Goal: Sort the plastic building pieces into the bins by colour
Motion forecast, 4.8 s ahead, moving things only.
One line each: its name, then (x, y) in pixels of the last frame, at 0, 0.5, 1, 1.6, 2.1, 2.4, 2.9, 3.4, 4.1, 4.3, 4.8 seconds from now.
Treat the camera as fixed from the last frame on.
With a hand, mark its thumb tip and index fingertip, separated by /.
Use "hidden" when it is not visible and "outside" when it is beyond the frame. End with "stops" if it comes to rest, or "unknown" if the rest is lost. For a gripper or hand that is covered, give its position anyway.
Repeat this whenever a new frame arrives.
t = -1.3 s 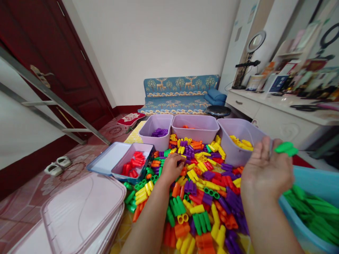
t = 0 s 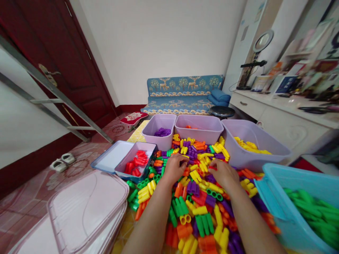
red plastic building piece: (213, 167) (193, 160) (146, 146) hidden hidden hidden hidden hidden hidden hidden hidden
purple plastic building piece: hidden hidden hidden hidden hidden hidden hidden (199, 160) (191, 159) (190, 159) (193, 152)
left hand: (185, 164)/(190, 162) (195, 164)/(193, 156) (147, 145)/(148, 145) (185, 157)/(181, 146) (186, 163)/(181, 150) (186, 164)/(180, 149) (187, 167)/(184, 152) (185, 165)/(186, 160) (193, 165)/(192, 158) (191, 162)/(191, 160) (188, 161)/(190, 160)
right hand: (209, 168)/(209, 167) (195, 159)/(198, 158) (200, 155)/(199, 154) (202, 159)/(202, 153) (191, 152)/(190, 141) (183, 153)/(188, 151) (187, 151)/(186, 162) (200, 155)/(202, 161) (194, 162)/(192, 161) (194, 162)/(191, 160) (198, 154)/(198, 150)

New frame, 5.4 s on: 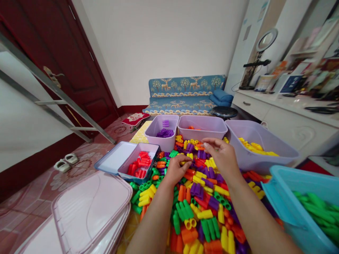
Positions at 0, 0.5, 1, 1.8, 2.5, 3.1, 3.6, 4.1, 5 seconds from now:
purple plastic building piece: hidden hidden (197, 164) (194, 161) (196, 160) (196, 162) (180, 135) hidden hidden
left hand: (190, 162)/(193, 162) (188, 160)/(189, 159) (193, 166)/(196, 156) (190, 157)/(190, 153) (190, 161)/(195, 156) (198, 164)/(195, 160) (176, 147)/(184, 142) (180, 143)/(183, 136) (197, 162)/(196, 165)
right hand: (204, 144)/(203, 141) (210, 171)/(211, 170) (199, 169)/(197, 158) (196, 164)/(195, 156) (199, 163)/(198, 158) (199, 166)/(198, 157) (201, 160)/(200, 157) (202, 162)/(200, 158) (205, 161)/(204, 158)

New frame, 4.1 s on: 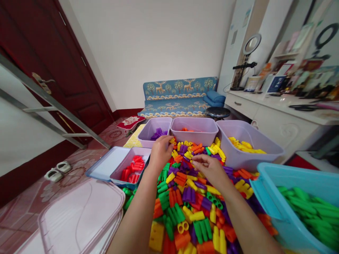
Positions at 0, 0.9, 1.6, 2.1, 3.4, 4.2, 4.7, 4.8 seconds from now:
orange plastic building piece: hidden hidden hidden hidden (195, 163) (192, 170) (186, 130) (182, 127)
left hand: (172, 145)/(174, 138) (188, 163)/(188, 166) (186, 169)/(189, 165) (182, 170)/(185, 158) (187, 166)/(188, 164) (180, 158)/(185, 163) stops
right hand: (194, 163)/(191, 160) (196, 162)/(196, 159) (198, 147)/(196, 143) (195, 163)/(195, 155) (197, 162)/(196, 161) (193, 170)/(191, 167) (201, 139)/(204, 130) (201, 141)/(203, 134)

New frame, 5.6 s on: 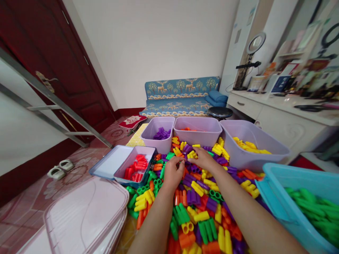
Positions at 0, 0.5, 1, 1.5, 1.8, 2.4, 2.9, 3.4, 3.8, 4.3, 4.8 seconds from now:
yellow plastic building piece: (192, 155) (192, 159) (193, 164) (241, 139) hidden hidden hidden hidden hidden hidden hidden
yellow plastic building piece: hidden hidden (183, 166) (183, 165) (182, 161) (189, 160) (248, 136) hidden hidden hidden hidden
orange plastic building piece: hidden hidden hidden hidden hidden hidden hidden (199, 165) (196, 165) (191, 163) hidden
left hand: (183, 162)/(186, 161) (188, 164)/(188, 154) (190, 167)/(192, 155) (190, 165)/(193, 160) (184, 163)/(188, 153) (191, 163)/(190, 153) (186, 159)/(191, 158) (180, 158)/(184, 163) (189, 165)/(191, 157) (187, 162)/(191, 158) (180, 156)/(183, 161)
right hand: (189, 159)/(191, 149) (189, 162)/(186, 155) (193, 167)/(191, 159) (238, 146)/(244, 142) (241, 145)/(245, 142) (191, 164)/(187, 161) (237, 143)/(231, 141) (204, 167)/(205, 165) (199, 168)/(193, 159) (194, 168)/(190, 156) (203, 180)/(200, 170)

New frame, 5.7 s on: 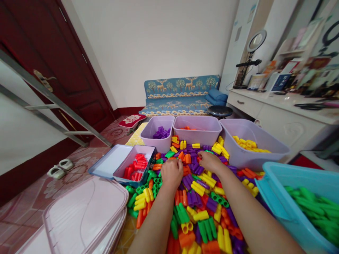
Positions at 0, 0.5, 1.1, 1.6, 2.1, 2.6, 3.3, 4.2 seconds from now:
red plastic building piece: hidden hidden (192, 166) (190, 170) (191, 165) (183, 157) hidden hidden
red plastic building piece: hidden hidden hidden hidden (198, 153) (199, 163) (200, 160) (193, 162)
left hand: (179, 160)/(179, 166) (185, 167)/(188, 157) (187, 167)/(186, 149) (186, 159)/(192, 159) (195, 166)/(195, 161) (181, 156)/(180, 150) (152, 153)/(140, 151) (189, 158)/(189, 154)
right hand: (202, 162)/(197, 158) (196, 157)/(196, 162) (191, 156)/(186, 155) (193, 166)/(196, 166) (203, 155)/(204, 152) (200, 159)/(199, 161) (202, 157)/(201, 157) (200, 159)/(200, 157)

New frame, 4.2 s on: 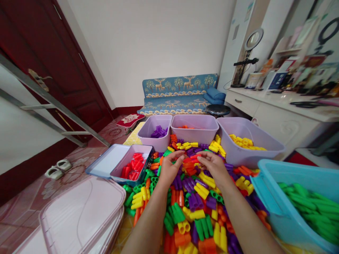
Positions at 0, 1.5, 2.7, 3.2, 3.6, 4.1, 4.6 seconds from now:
green plastic building piece: hidden hidden (184, 159) (188, 158) (253, 136) hidden hidden
yellow plastic building piece: hidden hidden hidden (195, 175) (195, 175) (196, 175) (191, 167)
left hand: (185, 157)/(185, 153) (162, 172)/(166, 165) (187, 166)/(188, 150) (189, 162)/(186, 154) (192, 164)/(190, 158) (199, 177)/(200, 169) (188, 166)/(189, 164)
right hand: (197, 157)/(197, 155) (207, 169)/(205, 168) (192, 166)/(191, 151) (189, 162)/(190, 158) (248, 142)/(248, 144) (306, 152)/(295, 146) (195, 169)/(196, 158)

